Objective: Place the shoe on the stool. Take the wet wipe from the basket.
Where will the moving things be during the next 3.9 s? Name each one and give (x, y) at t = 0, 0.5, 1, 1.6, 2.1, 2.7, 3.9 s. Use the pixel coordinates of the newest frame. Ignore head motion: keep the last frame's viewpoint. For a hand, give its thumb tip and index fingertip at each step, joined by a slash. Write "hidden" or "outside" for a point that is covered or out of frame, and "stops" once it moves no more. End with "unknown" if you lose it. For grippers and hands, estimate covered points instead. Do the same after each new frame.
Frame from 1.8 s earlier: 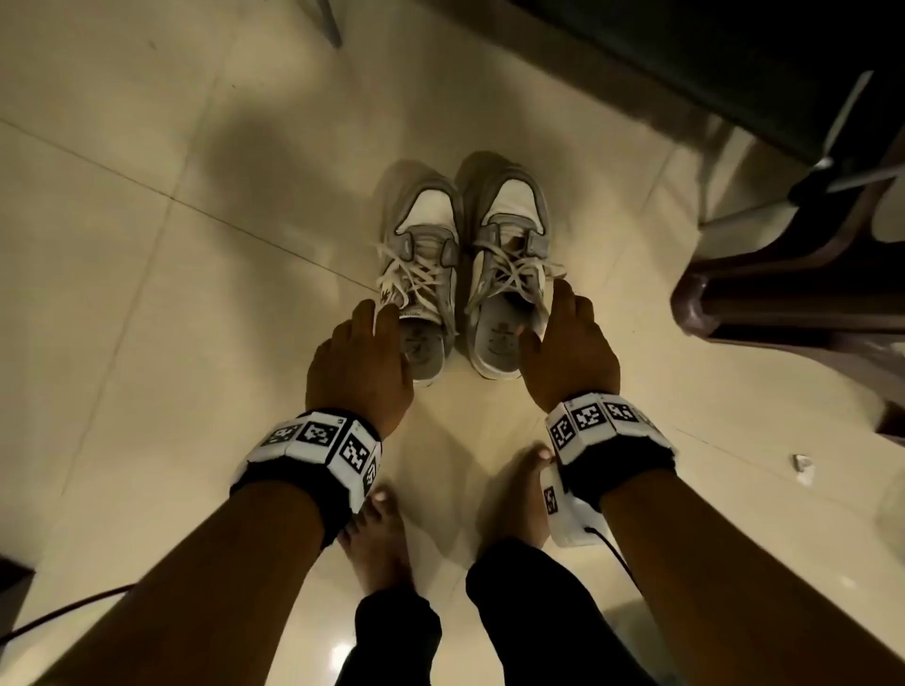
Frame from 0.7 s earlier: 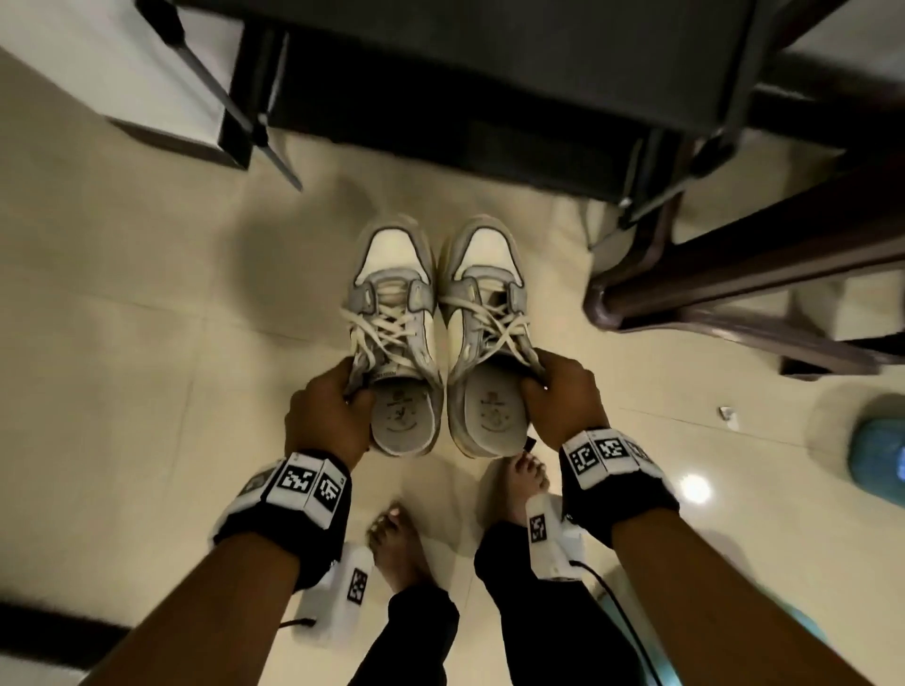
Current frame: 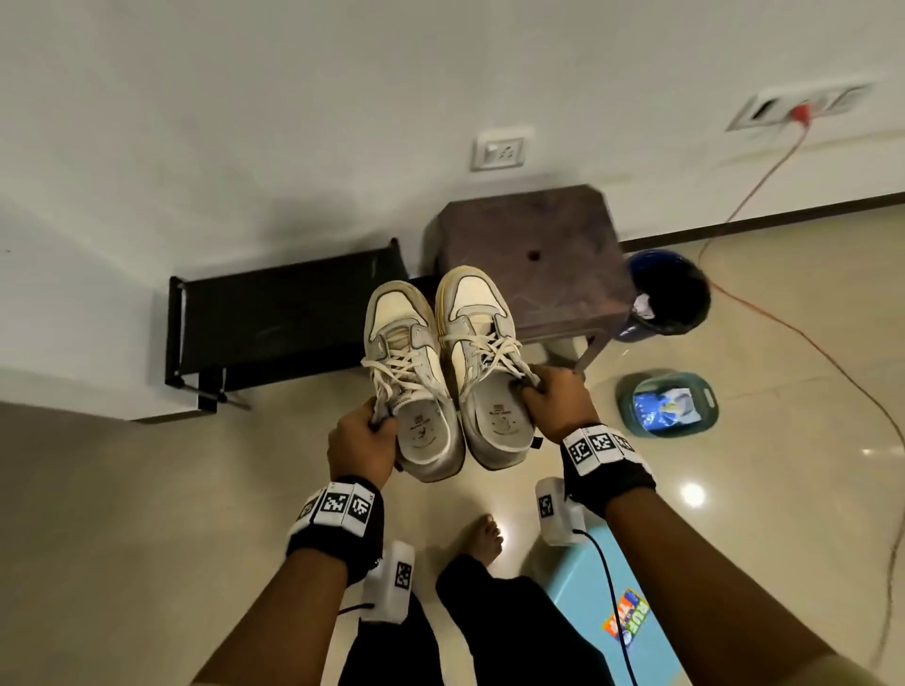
grey and white sneaker: (409, 379) (505, 285) (510, 250) (508, 250) (505, 247) stops
grey and white sneaker: (484, 368) (589, 280) (576, 244) (565, 241) stops
left hand: (393, 416)/(397, 419) (487, 315)/(485, 314) (500, 263)/(497, 263) (502, 259)/(498, 256) (515, 261)/(499, 253) (630, 333)/(629, 327) (662, 415)/(666, 404)
right hand: (517, 384)/(517, 390) (626, 295)/(622, 302) (607, 248)/(602, 253) (593, 248)/(587, 249) (582, 247)/(582, 248) (628, 299)/(625, 296) (681, 408)/(675, 399)

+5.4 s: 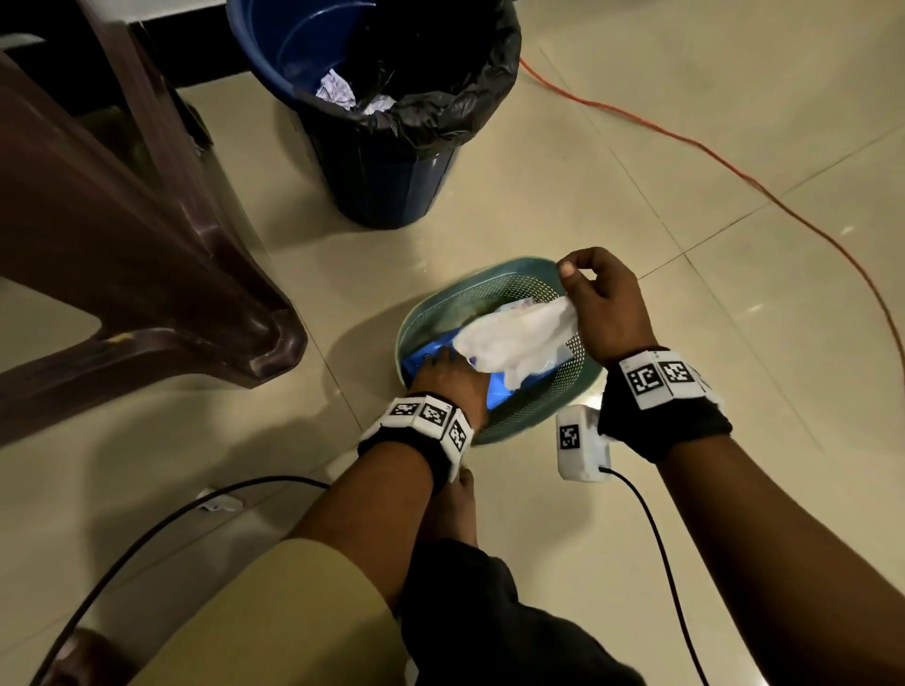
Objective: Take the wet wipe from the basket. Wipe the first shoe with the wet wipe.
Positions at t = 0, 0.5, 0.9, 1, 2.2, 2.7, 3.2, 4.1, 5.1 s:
white wet wipe: (516, 339) (442, 207) hidden hidden hidden hidden hidden hidden hidden
left hand: (481, 390)/(483, 362) (450, 282)/(462, 255) unknown
right hand: (564, 267)/(560, 270) (525, 193)/(535, 216) unknown

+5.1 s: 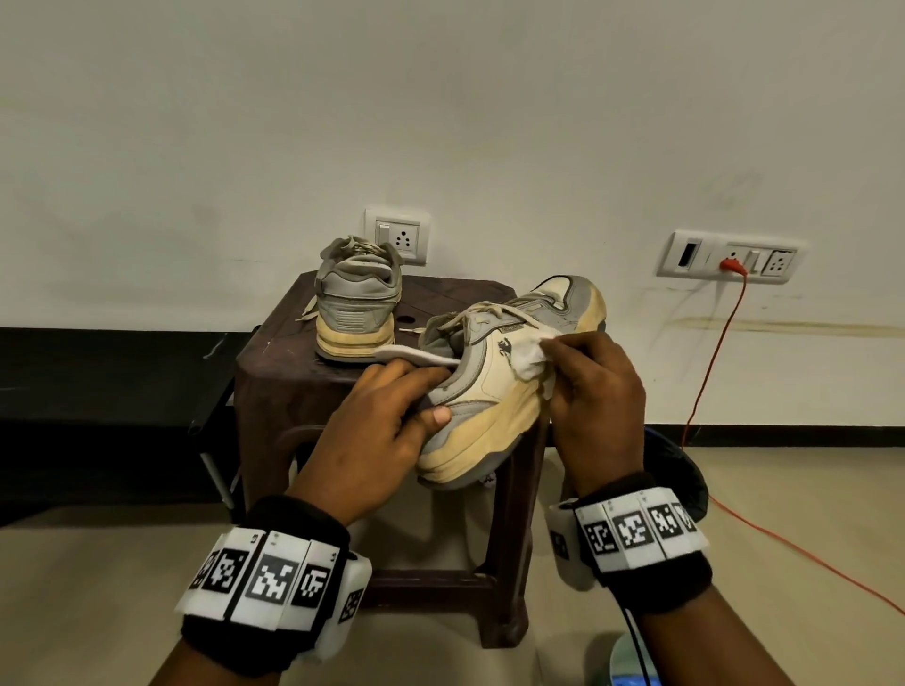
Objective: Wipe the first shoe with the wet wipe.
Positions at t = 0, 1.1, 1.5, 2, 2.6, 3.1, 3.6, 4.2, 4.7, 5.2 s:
grey and white sneaker: (502, 379) (492, 362) (490, 338) (487, 352) (485, 348) (480, 345) (480, 338) (481, 342) (485, 344) (496, 360)
white wet wipe: (529, 358) (467, 418) (449, 424) (513, 378) (505, 382) (506, 365) (461, 396) (461, 424) (494, 422) (539, 405)
left hand: (444, 410)/(453, 366) (433, 397)/(435, 369) (441, 380)/(439, 355) (472, 413)/(467, 364) (466, 417)/(473, 363) (480, 415)/(472, 377) (479, 428)/(480, 370) (479, 407)/(478, 357) (488, 401)/(488, 340) (510, 394)/(506, 336)
right hand: (546, 372)/(541, 346) (493, 427)/(482, 400) (481, 425)/(464, 403) (530, 378)/(518, 358) (521, 384)/(508, 364) (529, 373)/(519, 347) (496, 400)/(481, 373) (501, 420)/(480, 395) (532, 418)/(516, 394) (579, 405)/(564, 381)

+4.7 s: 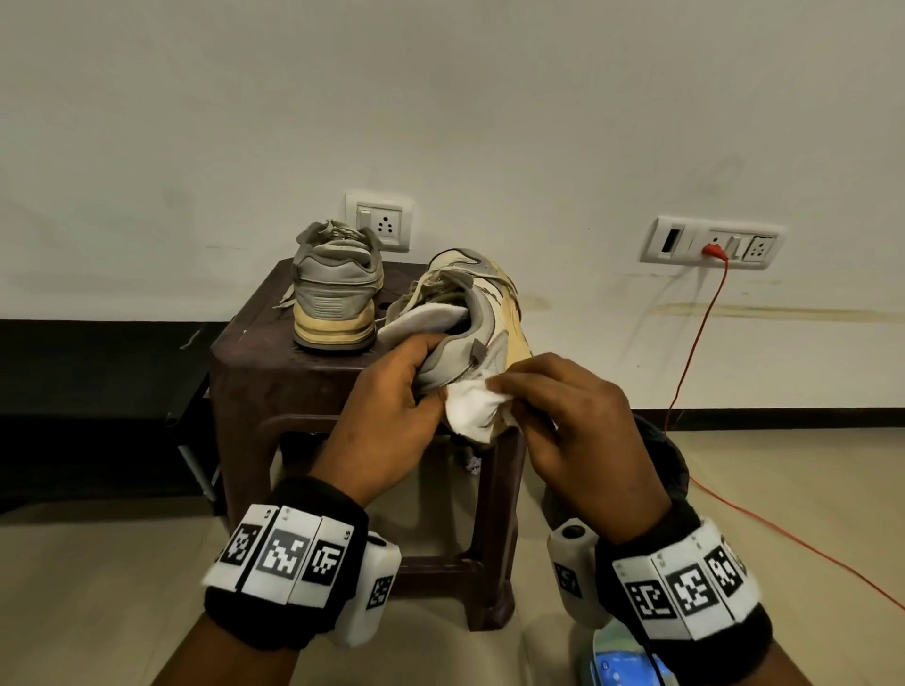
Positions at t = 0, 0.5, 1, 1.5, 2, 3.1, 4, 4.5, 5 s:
grey and white sneaker: (464, 328) (474, 344) (481, 347) (488, 339) (487, 328) (499, 331) (497, 334) (506, 338) (499, 332)
white wet wipe: (474, 407) (518, 389) (535, 375) (558, 370) (557, 356) (544, 388) (574, 370) (594, 374) (581, 386)
left hand: (467, 386)/(468, 324) (489, 378)/(484, 319) (481, 367)/(491, 308) (514, 365)/(518, 302) (533, 360)/(535, 300) (526, 358)/(531, 333) (541, 353)/(543, 332) (552, 351)/(553, 329) (538, 327)/(548, 301)
right hand: (512, 403)/(496, 379) (558, 388)/(543, 364) (564, 381)/(553, 359) (584, 382)/(572, 355) (581, 374)/(577, 349) (565, 387)/(562, 362) (585, 372)/(581, 346) (600, 377)/(597, 356) (591, 385)/(588, 364)

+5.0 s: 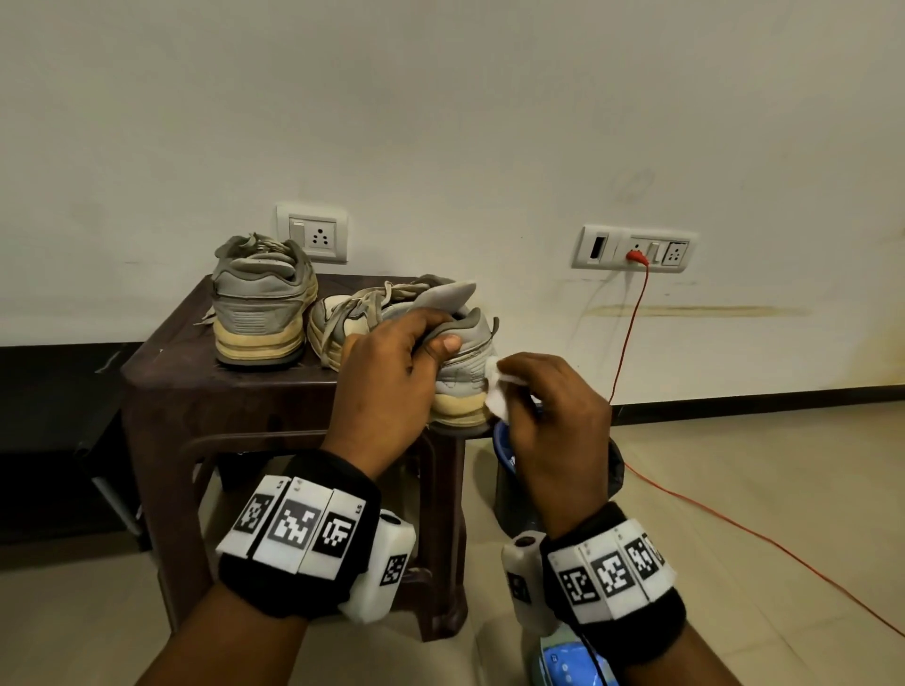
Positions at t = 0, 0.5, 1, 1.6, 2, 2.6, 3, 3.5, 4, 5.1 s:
grey and white sneaker: (414, 339) (422, 336) (416, 329) (418, 331) (415, 329) (443, 381) (433, 409) (443, 415) (427, 461) (383, 446)
white wet wipe: (496, 388) (498, 401) (489, 402) (492, 405) (508, 388) (527, 385) (495, 391) (510, 373) (488, 375) (402, 365)
left hand: (450, 333)/(461, 308) (446, 321)/(459, 298) (457, 311)/(469, 286) (469, 341)/(480, 316) (446, 370)/(445, 341) (494, 355)/(474, 329) (465, 376)/(443, 356) (455, 416)/(458, 361) (472, 444)/(471, 365) (416, 408)/(425, 337)
right hand: (505, 387)/(501, 367) (510, 396)/(505, 376) (499, 407)/(491, 392) (500, 402)/(494, 383) (513, 380)/(511, 361) (542, 392)/(543, 367) (506, 405)/(496, 377) (523, 376)/(511, 352) (495, 391)/(486, 362) (421, 368)/(409, 354)

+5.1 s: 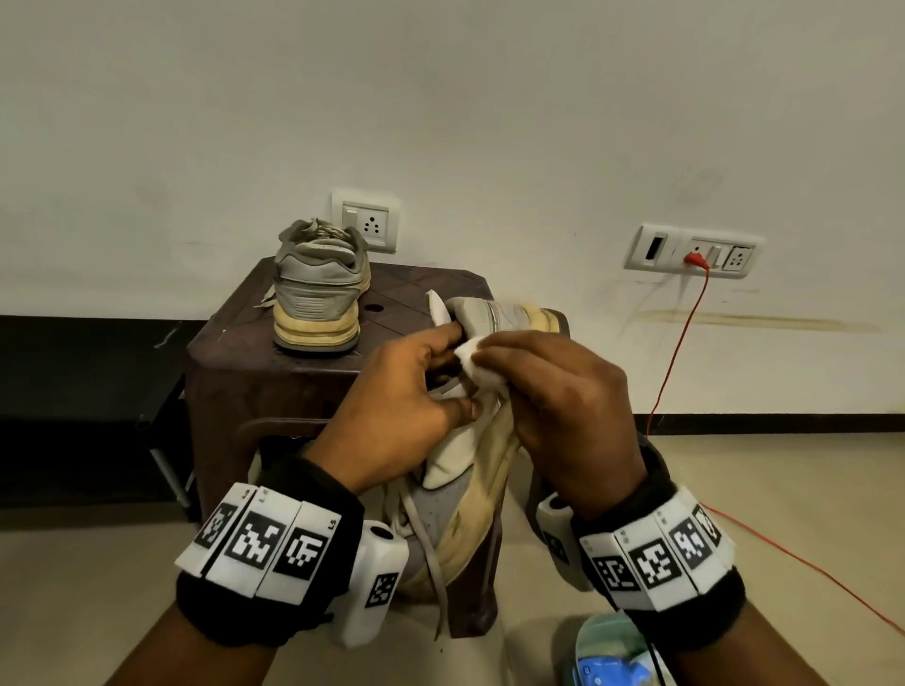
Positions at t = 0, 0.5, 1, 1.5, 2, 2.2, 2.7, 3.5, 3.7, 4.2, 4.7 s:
grey and white sneaker: (452, 446) (454, 451) (457, 452) (467, 455) (488, 445) (492, 451) (501, 452) (499, 458) (481, 449) (495, 466) (496, 489)
white wet wipe: (477, 362) (456, 375) (507, 362) (549, 348) (539, 352) (555, 341) (548, 348) (532, 373) (500, 424) (515, 376) (513, 374)
left hand: (487, 408)/(502, 334) (471, 403)/(489, 334) (474, 416)/(493, 334) (472, 413)/(490, 332) (474, 395)/(486, 311) (486, 405)/(493, 310) (471, 414)/(481, 310) (474, 425)/(491, 317) (455, 419)/(467, 308) (486, 418)/(498, 332) (497, 411)/(517, 340)
right hand: (496, 367)/(484, 351) (476, 382)/(465, 366) (518, 374)/(511, 348) (565, 352)/(554, 334) (551, 358)/(551, 340) (562, 352)/(563, 330) (556, 362)/(556, 343) (533, 372)/(526, 354) (499, 423)/(490, 401) (525, 383)/(514, 363) (515, 377)/(511, 355)

